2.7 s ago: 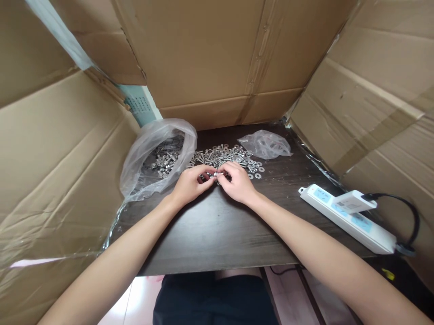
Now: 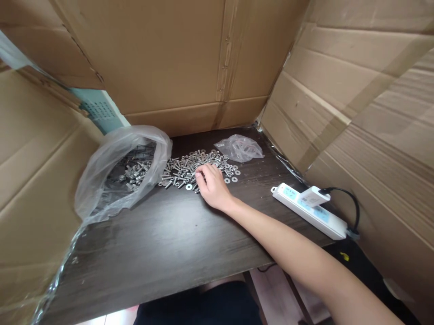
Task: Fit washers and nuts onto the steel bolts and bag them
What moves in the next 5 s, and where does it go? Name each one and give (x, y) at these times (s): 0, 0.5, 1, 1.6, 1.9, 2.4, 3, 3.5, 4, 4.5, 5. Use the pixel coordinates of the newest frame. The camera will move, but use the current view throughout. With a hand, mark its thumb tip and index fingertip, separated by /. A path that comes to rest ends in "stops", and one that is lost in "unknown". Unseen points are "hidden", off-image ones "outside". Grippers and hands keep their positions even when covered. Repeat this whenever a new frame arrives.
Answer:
steel bolt with washer and nut: (196, 172) (195, 172) (195, 173) (189, 177) (189, 180) (189, 179) (191, 180) stops
right hand: (197, 173)/(195, 177) (196, 174)/(195, 177) (196, 175)/(195, 178) (191, 179)/(190, 181) (191, 182)/(190, 182) (191, 182)/(190, 182) (192, 182)/(192, 182) stops

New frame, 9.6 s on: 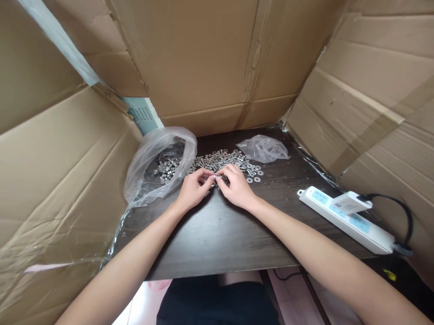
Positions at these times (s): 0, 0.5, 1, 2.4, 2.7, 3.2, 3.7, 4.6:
steel bolt with washer and nut: (216, 176) (215, 176) (215, 177) (214, 175) (176, 158) hidden hidden hidden
left hand: (215, 177)/(215, 177) (214, 178)/(214, 175) (215, 179)/(215, 176) (214, 177)/(213, 173) (173, 156)/(178, 155) (173, 160)/(174, 159) (210, 183)/(211, 178) (217, 188)/(217, 185)
right hand: (218, 177)/(216, 179) (217, 177)/(216, 178) (217, 179)/(215, 178) (216, 178)/(214, 176) (220, 176)/(218, 170) (220, 178)/(216, 174) (218, 182)/(216, 184) (226, 179)/(222, 183)

